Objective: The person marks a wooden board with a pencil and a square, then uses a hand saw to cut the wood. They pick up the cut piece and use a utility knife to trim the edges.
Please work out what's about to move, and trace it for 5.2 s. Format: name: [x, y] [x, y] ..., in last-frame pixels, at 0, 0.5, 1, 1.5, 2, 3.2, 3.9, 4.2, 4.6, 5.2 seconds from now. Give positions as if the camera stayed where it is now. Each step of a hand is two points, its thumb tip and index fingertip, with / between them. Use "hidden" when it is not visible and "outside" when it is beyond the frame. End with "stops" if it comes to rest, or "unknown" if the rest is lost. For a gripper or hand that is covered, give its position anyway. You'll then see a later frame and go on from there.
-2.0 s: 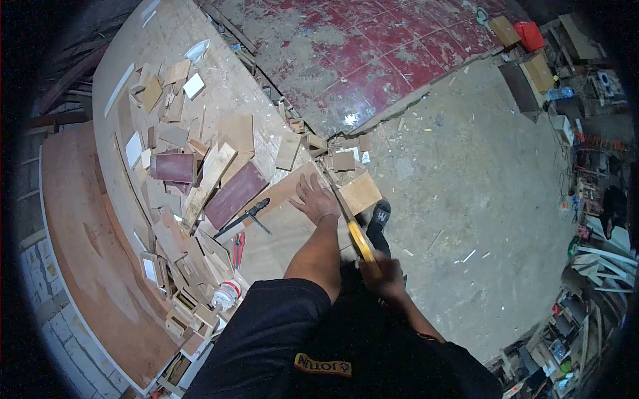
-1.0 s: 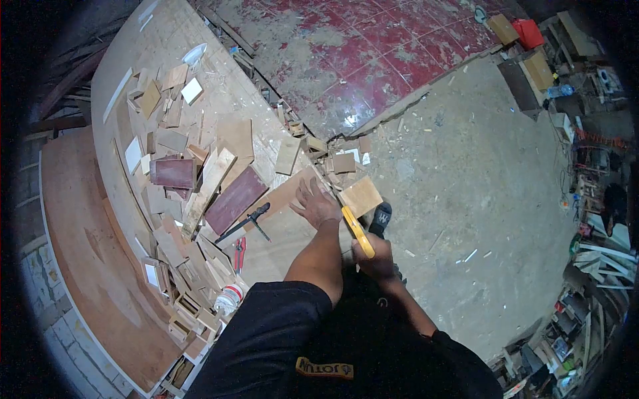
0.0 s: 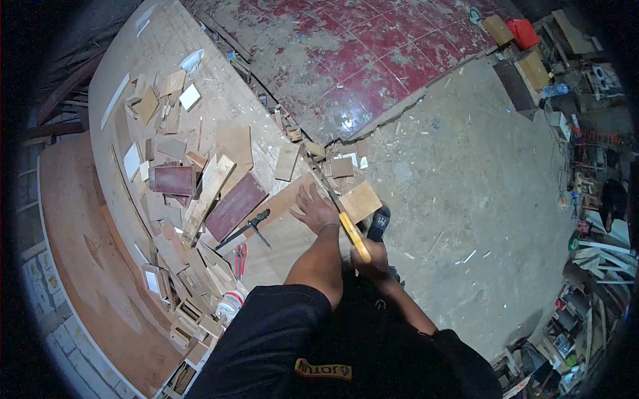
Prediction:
hand saw with yellow handle: [343, 216] [349, 223] [350, 227] [350, 228] [354, 234] [341, 211] [360, 245] [342, 215] [354, 228] [346, 224]
right hand: [352, 248]/[355, 248] [360, 259]/[363, 260] [360, 260]/[364, 260] [359, 261]/[363, 262] [363, 270]/[368, 272] [348, 243]/[355, 246] [368, 280]/[373, 282] [350, 246]/[355, 249] [362, 261]/[369, 263] [354, 257]/[358, 260]

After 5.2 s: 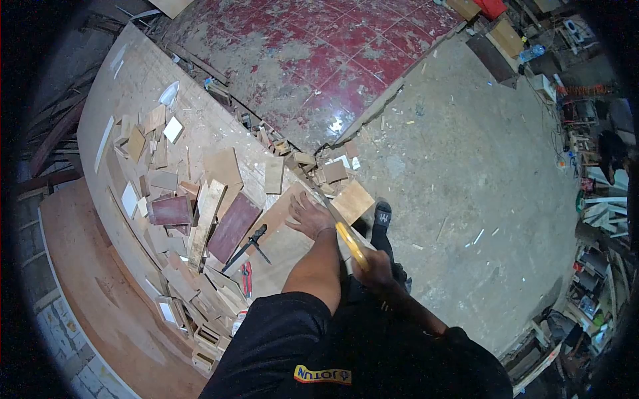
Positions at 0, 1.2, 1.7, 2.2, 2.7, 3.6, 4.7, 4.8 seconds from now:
hand saw with yellow handle: [339, 226] [336, 222] [336, 221] [336, 230] [342, 226] [361, 251] [357, 243] [337, 221]
right hand: [353, 257]/[358, 259] [351, 255]/[355, 251] [348, 255]/[354, 256] [343, 265]/[354, 264] [353, 256]/[360, 256] [371, 285]/[377, 289] [369, 274]/[374, 274] [350, 254]/[356, 254]

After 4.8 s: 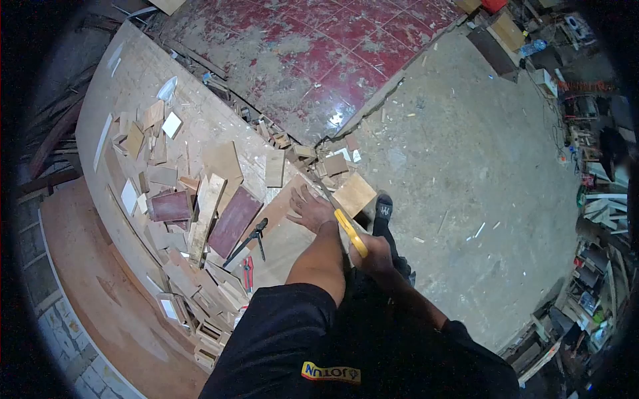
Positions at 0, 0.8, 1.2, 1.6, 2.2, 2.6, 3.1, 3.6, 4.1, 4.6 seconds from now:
hand saw with yellow handle: [338, 213] [364, 243] [344, 220] [344, 219] [343, 220] [342, 215] [349, 223] [352, 230] [354, 231] [360, 240]
right hand: [353, 247]/[359, 247] [380, 277]/[385, 278] [357, 253]/[363, 253] [360, 255]/[366, 255] [354, 255]/[359, 251] [357, 249]/[361, 243] [361, 254]/[365, 250] [362, 264]/[369, 259] [366, 266]/[372, 259] [374, 275]/[378, 270]

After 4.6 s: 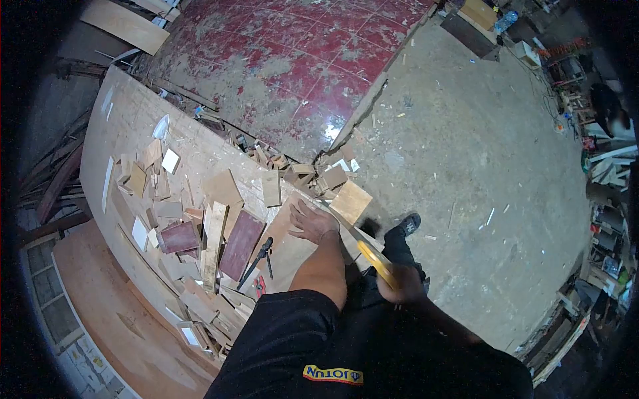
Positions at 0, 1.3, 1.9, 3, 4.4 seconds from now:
hand saw with yellow handle: [360, 244] [352, 237] [357, 242] [371, 256] [350, 235]
right hand: [378, 277]/[383, 272] [369, 270]/[376, 268] [376, 275]/[380, 269] [387, 288]/[392, 282] [372, 266]/[377, 266]

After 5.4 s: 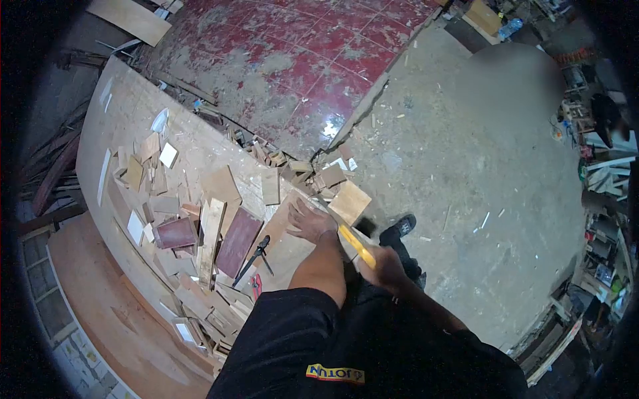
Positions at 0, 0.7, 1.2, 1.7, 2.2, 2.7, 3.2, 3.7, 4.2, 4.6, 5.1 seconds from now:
hand saw with yellow handle: [342, 229] [365, 248] [358, 244] [364, 249] [358, 244] [362, 248] [347, 233] [345, 228] [337, 223] [346, 231] [354, 238]
right hand: [358, 261]/[363, 254] [385, 280]/[389, 281] [378, 278]/[383, 278] [381, 286]/[385, 278] [377, 278]/[381, 271] [381, 284]/[386, 277] [365, 267]/[367, 257] [361, 262]/[366, 253] [351, 250]/[358, 249] [361, 265]/[366, 263] [370, 270]/[375, 268]

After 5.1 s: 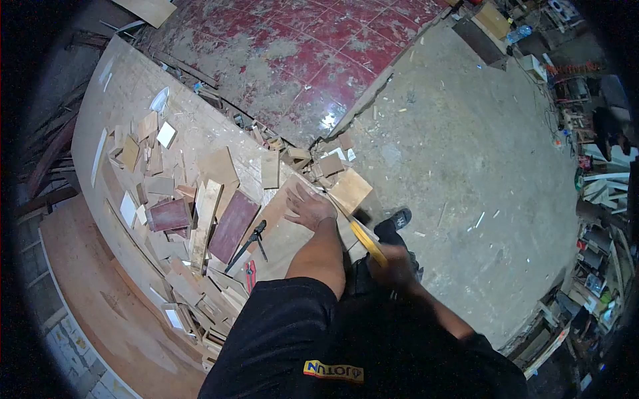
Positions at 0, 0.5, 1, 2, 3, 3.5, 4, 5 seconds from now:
hand saw with yellow handle: [354, 225] [359, 231] [361, 235] [346, 218] [342, 212] [341, 216] [344, 211] [356, 235]
right hand: [370, 259]/[374, 257] [372, 268]/[380, 265] [376, 271]/[384, 270] [360, 255]/[363, 245] [357, 246]/[363, 240] [352, 249]/[358, 247] [358, 238]/[365, 235] [369, 270]/[375, 263]

